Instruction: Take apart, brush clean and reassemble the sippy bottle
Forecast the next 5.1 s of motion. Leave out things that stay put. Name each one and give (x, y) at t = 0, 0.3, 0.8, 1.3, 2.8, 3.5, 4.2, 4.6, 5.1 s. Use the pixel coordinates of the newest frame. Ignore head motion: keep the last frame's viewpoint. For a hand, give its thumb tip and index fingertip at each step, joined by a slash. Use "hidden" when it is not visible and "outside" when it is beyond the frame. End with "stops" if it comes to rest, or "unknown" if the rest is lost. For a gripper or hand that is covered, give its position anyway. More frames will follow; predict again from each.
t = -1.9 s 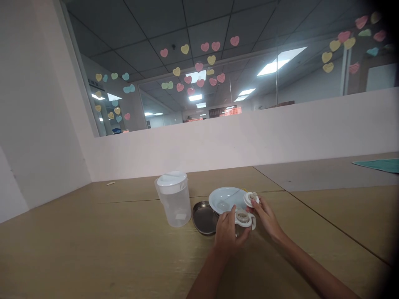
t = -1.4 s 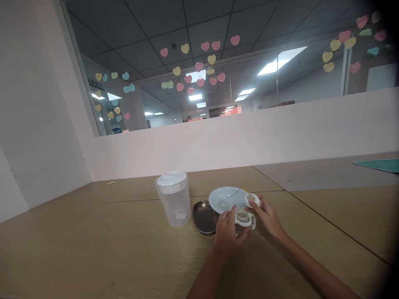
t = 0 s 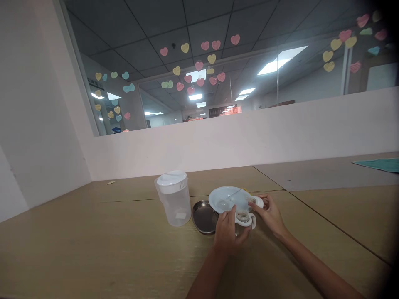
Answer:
white screw collar: (256, 203) (255, 205) (262, 205) (261, 205) (256, 203) (252, 199) (248, 203) (243, 206) (243, 206)
clear pitcher with white lid: (175, 199) (175, 199) (175, 199) (175, 199) (175, 199) (175, 199) (175, 197) (183, 194) (188, 195)
left hand: (249, 229)/(237, 205) (248, 229)/(237, 206) (248, 229)/(237, 206) (248, 229)/(237, 206) (248, 229)/(239, 207) (251, 232)/(235, 203) (186, 205)/(164, 201) (190, 205)/(170, 197) (192, 206)/(179, 196)
right hand: (250, 201)/(256, 196) (249, 204)/(249, 199) (253, 201)/(254, 200) (250, 202)/(258, 201) (252, 200)/(248, 198) (248, 202)/(252, 195) (249, 203)/(249, 200) (246, 213)/(242, 216) (247, 212)/(245, 218)

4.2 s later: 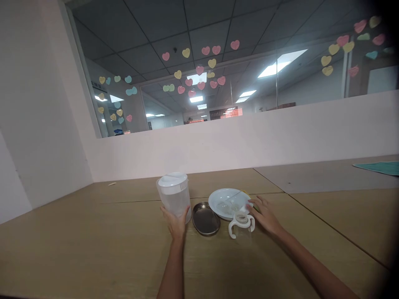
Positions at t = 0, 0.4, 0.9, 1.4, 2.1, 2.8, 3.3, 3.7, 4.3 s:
clear pitcher with white lid: (175, 199) (183, 196) (188, 197) (188, 197) (206, 198) (207, 199) (207, 199) (185, 193) (174, 199)
left hand: (186, 206)/(165, 202) (190, 206)/(170, 198) (192, 208)/(179, 197) (195, 208)/(178, 198) (207, 213)/(193, 201) (207, 214)/(193, 202) (207, 214)/(194, 201) (194, 205)/(169, 201) (187, 205)/(162, 206)
right hand: (248, 205)/(248, 202) (245, 215)/(242, 218) (246, 214)/(244, 220) (247, 214)/(247, 222) (248, 214)/(246, 221) (247, 214)/(249, 223) (247, 214)/(247, 222) (247, 214)/(247, 222) (250, 213)/(246, 210)

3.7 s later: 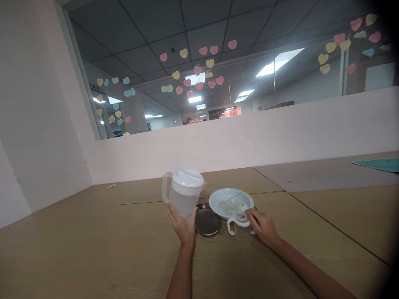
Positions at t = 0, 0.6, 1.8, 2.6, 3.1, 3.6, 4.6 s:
clear pitcher with white lid: (185, 194) (175, 200) stops
yellow sponge brush with green handle: hidden hidden (256, 201) (257, 200) (261, 199) (259, 190) (240, 201)
left hand: (195, 206)/(170, 202) (188, 206)/(163, 207) (229, 209)/(231, 213) (237, 214)/(239, 215) (231, 209)/(230, 202) (217, 199)/(208, 196) (217, 197)/(209, 196)
right hand: (247, 214)/(248, 222) (251, 213)/(247, 210) (266, 212)/(263, 203) (266, 212)/(263, 204) (268, 208)/(266, 203) (271, 204)/(269, 199) (261, 208)/(255, 206)

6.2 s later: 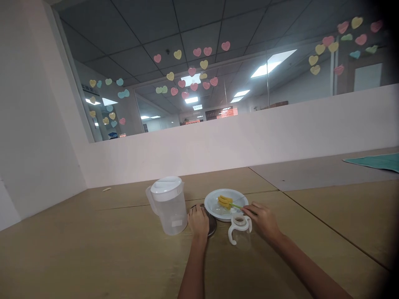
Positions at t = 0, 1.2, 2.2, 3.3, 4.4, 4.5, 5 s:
yellow sponge brush with green handle: (235, 206) (236, 210) (236, 207) (244, 196) (244, 196) (244, 190) (237, 203)
clear bottle cap: hidden (216, 207) (211, 206) (201, 209) stops
clear silicone nipple: (219, 210) (219, 210) (219, 210) (219, 210) (222, 209) (222, 209) (206, 205)
left hand: (203, 209)/(205, 206) (213, 217)/(220, 203) (210, 201)/(211, 199) (202, 219)/(206, 209) (223, 211)/(224, 211) (222, 209)/(223, 208) (211, 202)/(207, 203)
right hand: (243, 208)/(243, 211) (251, 198)/(252, 207) (250, 200)/(251, 204) (258, 196)/(260, 202) (257, 197)/(259, 201) (257, 196)/(258, 197) (250, 200)/(250, 200)

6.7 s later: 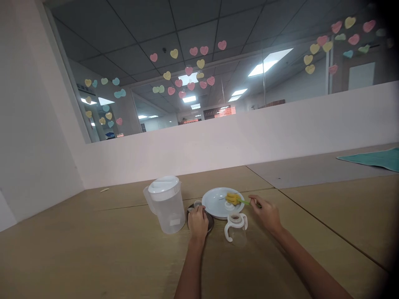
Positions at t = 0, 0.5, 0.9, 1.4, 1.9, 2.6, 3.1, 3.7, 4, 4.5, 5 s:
white screw collar: (230, 204) (217, 212) (217, 211) (215, 208) (201, 205) (202, 215) (202, 217) (202, 218) stops
yellow sponge brush with green handle: (243, 202) (235, 209) (237, 207) (236, 199) (238, 198) (240, 199) (240, 199) (240, 200) (240, 199) (241, 198) (242, 193)
left hand: (201, 213)/(206, 208) (215, 212)/(219, 209) (219, 213)/(218, 206) (216, 211)/(215, 207) (204, 206)/(202, 208) (203, 217)/(198, 213) (203, 216)/(198, 213) (201, 214)/(198, 214) (201, 210)/(200, 210) (247, 234)/(233, 207) (246, 231)/(237, 216)
right hand: (253, 200)/(249, 198) (249, 203)/(246, 204) (252, 201)/(249, 202) (256, 198)/(254, 198) (257, 199)/(254, 199) (260, 199)/(256, 198) (260, 199)/(256, 198) (260, 200)/(256, 198) (260, 200)/(257, 198) (261, 200)/(257, 198) (259, 197)/(258, 196)

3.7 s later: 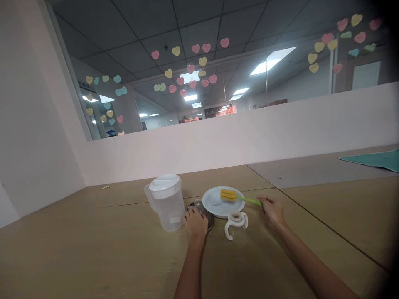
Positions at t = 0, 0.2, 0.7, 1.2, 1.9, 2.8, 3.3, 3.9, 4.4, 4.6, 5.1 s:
clear sippy bottle with white handles: (236, 225) (236, 225) (243, 225) (236, 223) (203, 206) (198, 206) (236, 225) (239, 229) stops
yellow sponge brush with green handle: (241, 199) (240, 198) (242, 197) (243, 192) (235, 201) (240, 200) (243, 199) (244, 210) stops
weighted straw: (191, 217) (191, 217) (191, 217) (191, 217) (191, 217) (191, 217) (191, 217) hidden hidden hidden (209, 202)
thin wire straw brush: (218, 204) (218, 204) (218, 204) (218, 204) (218, 204) (218, 204) (218, 204) (219, 202) (212, 193) (213, 190) (217, 175)
left hand: (201, 212)/(198, 212) (201, 209)/(200, 208) (247, 233)/(233, 206) (247, 230)/(238, 215) (205, 210)/(203, 199) (201, 207)/(199, 197) (246, 237)/(233, 220) (208, 210)/(209, 210) (197, 214)/(199, 218) (193, 212)/(197, 210) (211, 203)/(216, 200)

